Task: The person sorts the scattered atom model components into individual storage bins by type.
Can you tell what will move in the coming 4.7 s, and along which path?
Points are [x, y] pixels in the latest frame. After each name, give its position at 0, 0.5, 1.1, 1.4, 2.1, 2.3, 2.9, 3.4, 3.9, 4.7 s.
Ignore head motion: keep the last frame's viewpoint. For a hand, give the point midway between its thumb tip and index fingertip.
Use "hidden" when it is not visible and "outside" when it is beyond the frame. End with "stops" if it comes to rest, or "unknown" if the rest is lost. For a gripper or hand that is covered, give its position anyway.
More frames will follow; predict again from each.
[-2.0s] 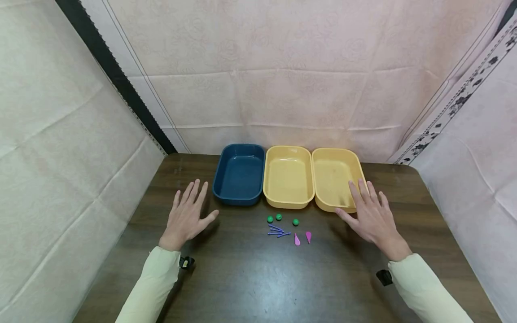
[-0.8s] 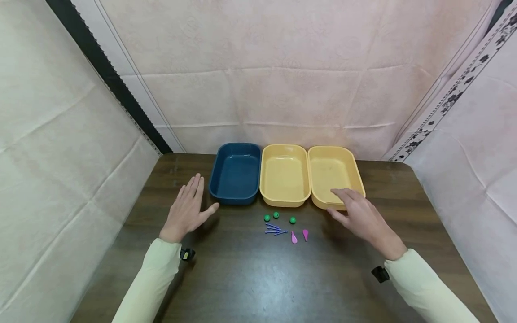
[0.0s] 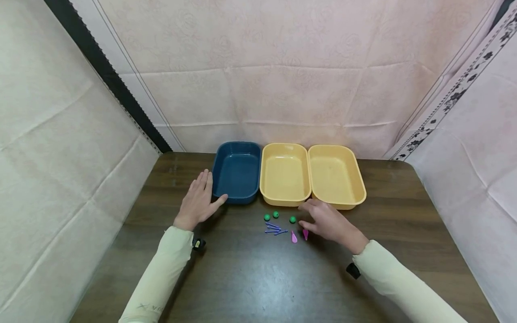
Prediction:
small green ball: [292, 219] [292, 219] [292, 219] [291, 219] [283, 201] [279, 195] [264, 180] [255, 176] [251, 179] [243, 191]
right hand: [297, 217] [292, 220] [291, 223] [290, 223] [281, 204] [277, 198] [263, 183] [254, 179] [251, 181] [257, 172]

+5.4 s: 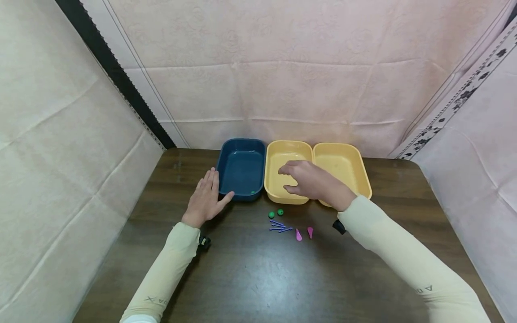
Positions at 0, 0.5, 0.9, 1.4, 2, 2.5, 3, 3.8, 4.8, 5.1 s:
small green ball: [280, 212] [280, 212] [280, 212] [280, 212] [280, 212] [281, 215] [284, 215] [281, 192] [267, 173] [263, 171]
right hand: [280, 182] [282, 199] [282, 207] [281, 216] [279, 216] [280, 218] [281, 217] [278, 198] [265, 177] [261, 174]

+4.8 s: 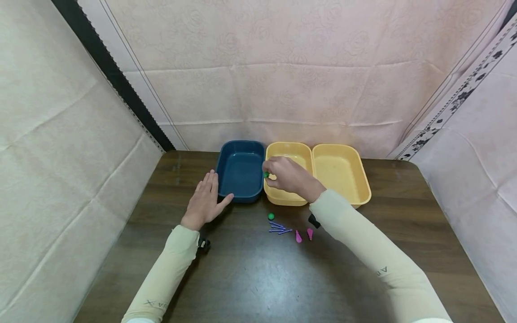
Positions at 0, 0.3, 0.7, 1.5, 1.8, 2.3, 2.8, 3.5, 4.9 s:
small green ball: [267, 175] [263, 173] [258, 175] [251, 193] stops
right hand: [264, 179] [261, 176] [256, 176] [262, 173] [271, 178] [277, 196] [275, 211] [272, 219] [271, 221]

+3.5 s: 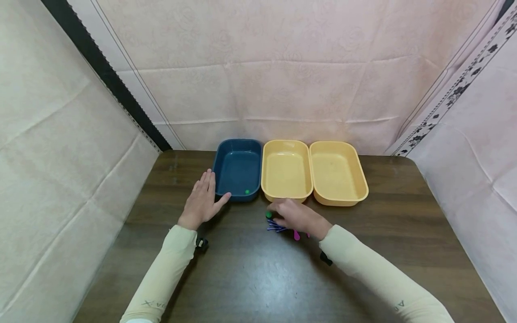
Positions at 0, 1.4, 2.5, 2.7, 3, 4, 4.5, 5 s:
small green ball: [269, 214] [271, 217] [263, 190] [258, 183] [254, 175] hidden hidden hidden
right hand: [269, 217] [269, 220] [259, 192] [256, 186] [251, 178] [256, 172] [276, 193] [295, 212]

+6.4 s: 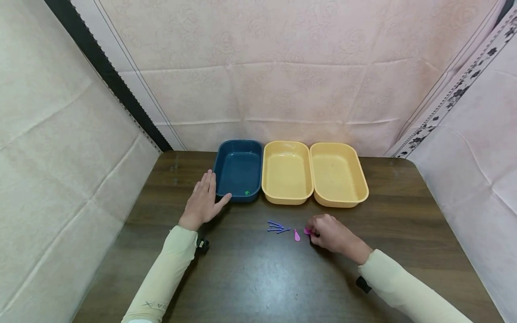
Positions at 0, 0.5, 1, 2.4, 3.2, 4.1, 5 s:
pink teardrop piece: [308, 231] [307, 229] [308, 214] [294, 174] [288, 183] stops
right hand: [308, 235] [310, 232] [308, 219] [293, 178] [297, 181] [300, 225] [297, 239]

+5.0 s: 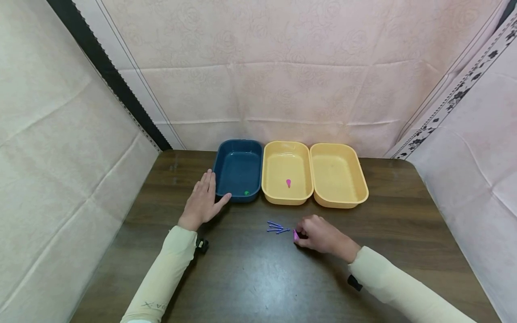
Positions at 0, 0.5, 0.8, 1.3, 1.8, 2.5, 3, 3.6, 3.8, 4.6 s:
pink teardrop piece: [296, 236] [296, 234] [299, 235] [306, 223] [306, 206] [298, 179] [295, 176] [292, 184] stops
right hand: [297, 239] [298, 240] [302, 238] [309, 227] [310, 211] [301, 183] [298, 179] [297, 183] [296, 192] [293, 222]

